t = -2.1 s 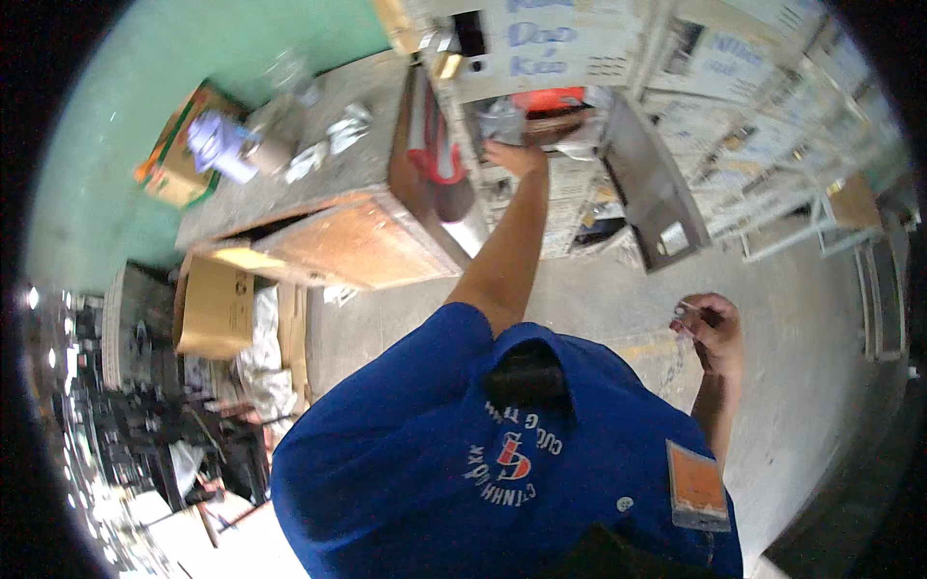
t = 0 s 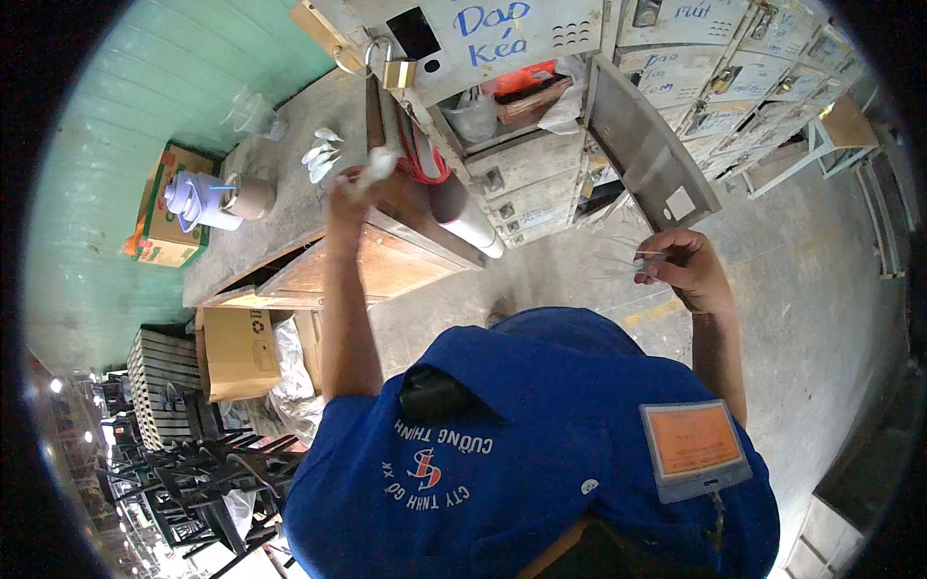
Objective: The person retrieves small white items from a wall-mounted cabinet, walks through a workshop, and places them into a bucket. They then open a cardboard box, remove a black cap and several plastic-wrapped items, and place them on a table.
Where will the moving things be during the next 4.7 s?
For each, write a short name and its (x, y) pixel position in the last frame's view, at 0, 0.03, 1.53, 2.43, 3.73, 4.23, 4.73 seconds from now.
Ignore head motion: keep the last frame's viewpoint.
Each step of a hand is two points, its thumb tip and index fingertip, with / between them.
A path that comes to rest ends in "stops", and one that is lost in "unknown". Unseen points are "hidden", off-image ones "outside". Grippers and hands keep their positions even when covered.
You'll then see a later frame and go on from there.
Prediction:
bunch of thin white plastic nozzles: (637, 263) (639, 265) (672, 294) (658, 297) (703, 296) (568, 259) (474, 240)
small white glue bottle: (375, 168) (396, 168) (499, 90) hidden hidden hidden hidden
grey metal locker door: (647, 149) (647, 149) (647, 149) (647, 149) (514, 114) stops
left hand: (379, 188)/(366, 172) (399, 186)/(387, 169) (512, 89)/(493, 77) (499, 94)/(490, 80) (468, 158)/(462, 137) (363, 156)/(338, 113) (342, 158)/(337, 134)
right hand: (648, 264)/(645, 249) (649, 265)/(646, 251) (682, 300)/(680, 282) (672, 302)/(667, 283) (709, 294)/(710, 278) (575, 259)/(572, 247) (482, 241)/(483, 229)

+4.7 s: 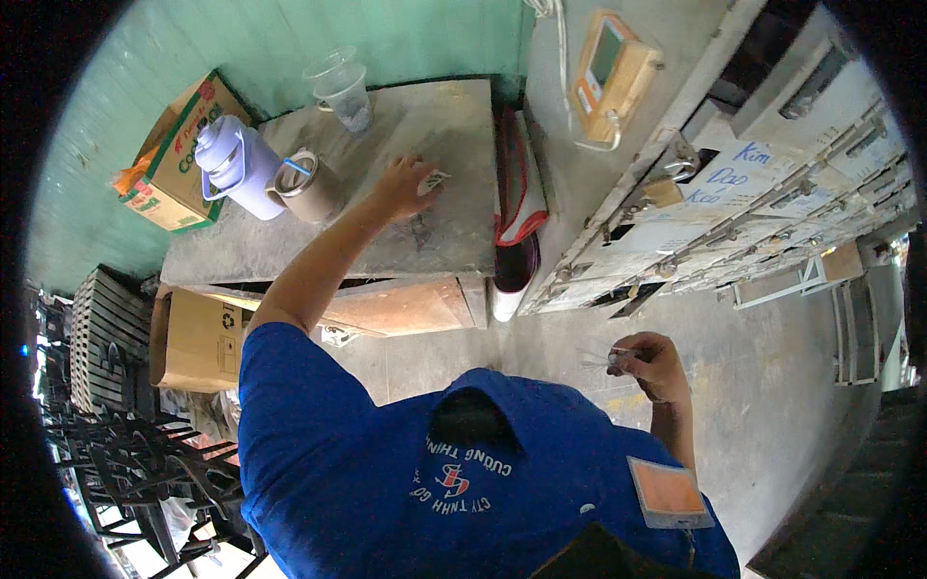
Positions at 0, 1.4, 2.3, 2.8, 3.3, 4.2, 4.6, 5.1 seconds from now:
bunch of thin white plastic nozzles: (608, 358) (458, 437) outside outside outside hidden hidden hidden
pair of small white glue bottles: (430, 181) (451, 532) outside outside outside outside outside hidden
left hand: (434, 197)/(437, 165) (438, 529)/(425, 520) outside outside outside outside outside outside
right hand: (621, 362)/(618, 349) (461, 424)/(448, 419) outside outside outside unknown

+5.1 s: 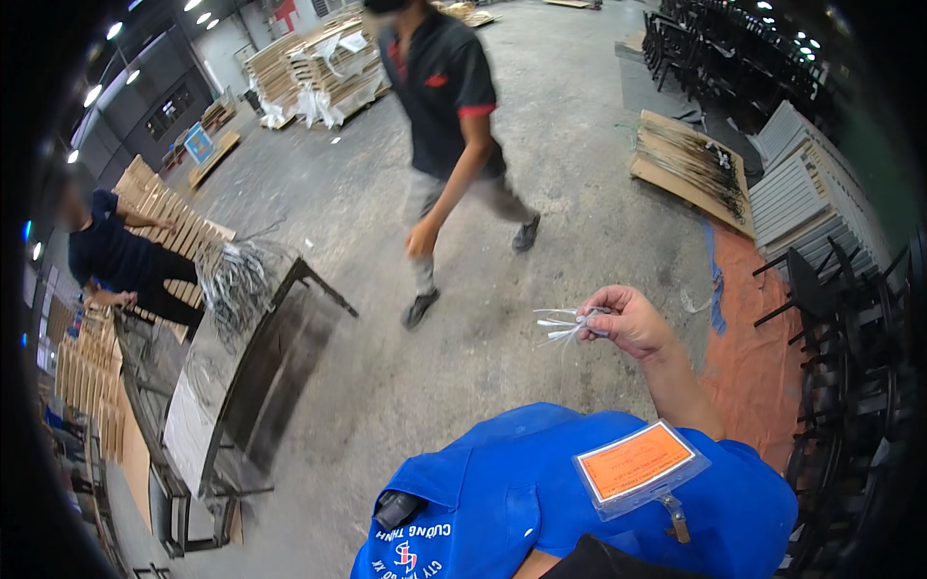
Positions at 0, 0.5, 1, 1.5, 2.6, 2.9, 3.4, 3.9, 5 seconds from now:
bunch of thin white plastic nozzles: (569, 323) (509, 171) (423, 99) (365, 78) (290, 80) (275, 82) (252, 89) (244, 91) (231, 93)
pair of small white glue bottles: hidden hidden hidden (326, 207) (268, 160) (257, 156) (244, 151) (233, 147) (224, 135)
left hand: (420, 488)/(421, 490) (432, 339)/(431, 342) (409, 320)/(411, 328) (330, 203)/(330, 208) (270, 158)/(270, 160) (268, 162)/(269, 168) (252, 164)/(254, 168) (235, 145)/(235, 147) (224, 134)/(225, 135)
right hand: (593, 319)/(585, 309) (525, 164)/(522, 161) (432, 92)/(430, 91) (370, 72)/(370, 73) (293, 76)/(293, 76) (278, 78)/(277, 79) (255, 85)/(254, 86) (246, 88)/(246, 89) (232, 91)/(232, 91)

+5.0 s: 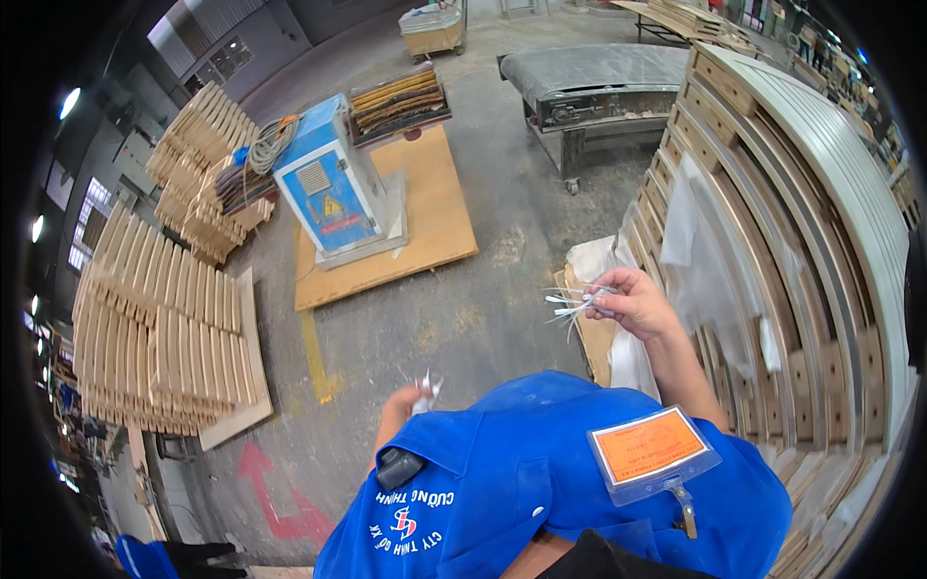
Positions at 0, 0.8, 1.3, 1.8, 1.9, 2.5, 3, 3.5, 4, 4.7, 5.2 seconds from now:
bunch of thin white plastic nozzles: (574, 304) (544, 66) (562, 40) (549, 31) (545, 28) (508, 13) (509, 6) (540, 1) outside (654, 8) (700, 15)
pair of small white glue bottles: (426, 395) (438, 151) (474, 90) (455, 93) (457, 89) (453, 63) (451, 47) (494, 34) (554, 28) (623, 29) (669, 33)
left hand: (428, 396)/(429, 390) (445, 151)/(447, 151) (478, 88)/(482, 89) (459, 92)/(460, 97) (462, 88)/(463, 92) (431, 78)/(431, 82) (454, 45)/(456, 49) (496, 34)/(498, 37) (529, 34)/(528, 37) (623, 31)/(625, 34) (631, 34)/(631, 36)
right hand: (599, 298)/(593, 290) (556, 63)/(556, 63) (569, 39)/(571, 39) (553, 27)/(557, 29) (548, 24)/(552, 26) (512, 12)/(514, 12) (511, 5)/(513, 5) (542, 1)/(544, 1) outside (655, 7)/(657, 8) (702, 14)/(704, 15)

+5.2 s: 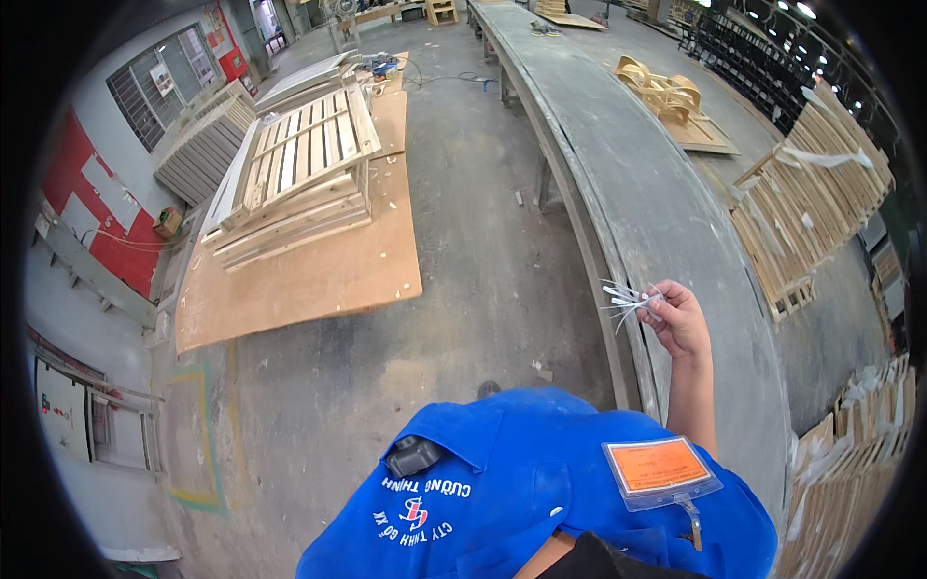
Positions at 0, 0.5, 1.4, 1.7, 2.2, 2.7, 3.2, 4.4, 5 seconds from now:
bunch of thin white plastic nozzles: (630, 301) (578, 136) (483, 39) (472, 33) (429, 25) (404, 30) (391, 43) (393, 59) (392, 60)
pair of small white glue bottles: (428, 365) (450, 208) (410, 100) (403, 86) (369, 87) stops
left hand: (391, 480)/(391, 479) (456, 210)/(460, 205) (415, 100)/(416, 100) (405, 83)/(404, 84) (375, 88)/(371, 91) (367, 90)/(364, 96) (376, 78)/(374, 78) (391, 75)/(389, 78) (381, 78)/(380, 80)
right hand: (653, 301)/(652, 292) (591, 132)/(590, 130) (490, 35)/(491, 35) (477, 28)/(477, 29) (432, 21)/(432, 22) (406, 26)/(406, 27) (390, 41)/(389, 43) (391, 57)/(391, 59) (391, 58)/(391, 61)

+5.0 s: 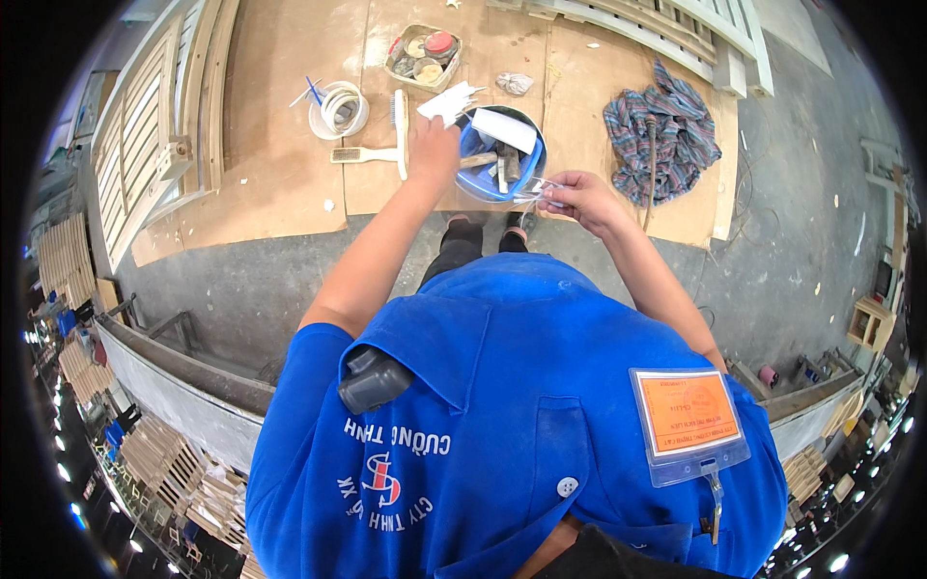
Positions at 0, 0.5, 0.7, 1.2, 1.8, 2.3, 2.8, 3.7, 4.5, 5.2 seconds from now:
bunch of thin white plastic nozzles: (536, 191) (570, 202) (569, 203) (566, 202) (567, 197) (569, 195) (570, 199) (586, 204) (599, 206) (602, 210)
wooden-handled scraper: (479, 159) hidden hidden hidden (506, 181) (510, 186) (517, 173) stops
left hand: (454, 147)/(453, 144) (485, 184)/(481, 174) (498, 187)/(488, 173) (524, 176)/(504, 170) (489, 168)/(482, 164) (503, 173)/(496, 174) (491, 164)/(502, 158) (503, 165)/(491, 166) (502, 168)/(489, 161) (491, 164)/(487, 163)
right hand: (549, 190)/(544, 187) (582, 199)/(578, 196) (581, 197)/(576, 196) (581, 198)/(576, 194) (583, 193)/(577, 191) (586, 193)/(581, 190) (586, 196)/(581, 193) (603, 202)/(598, 197) (615, 204)/(610, 198) (619, 206)/(614, 202)

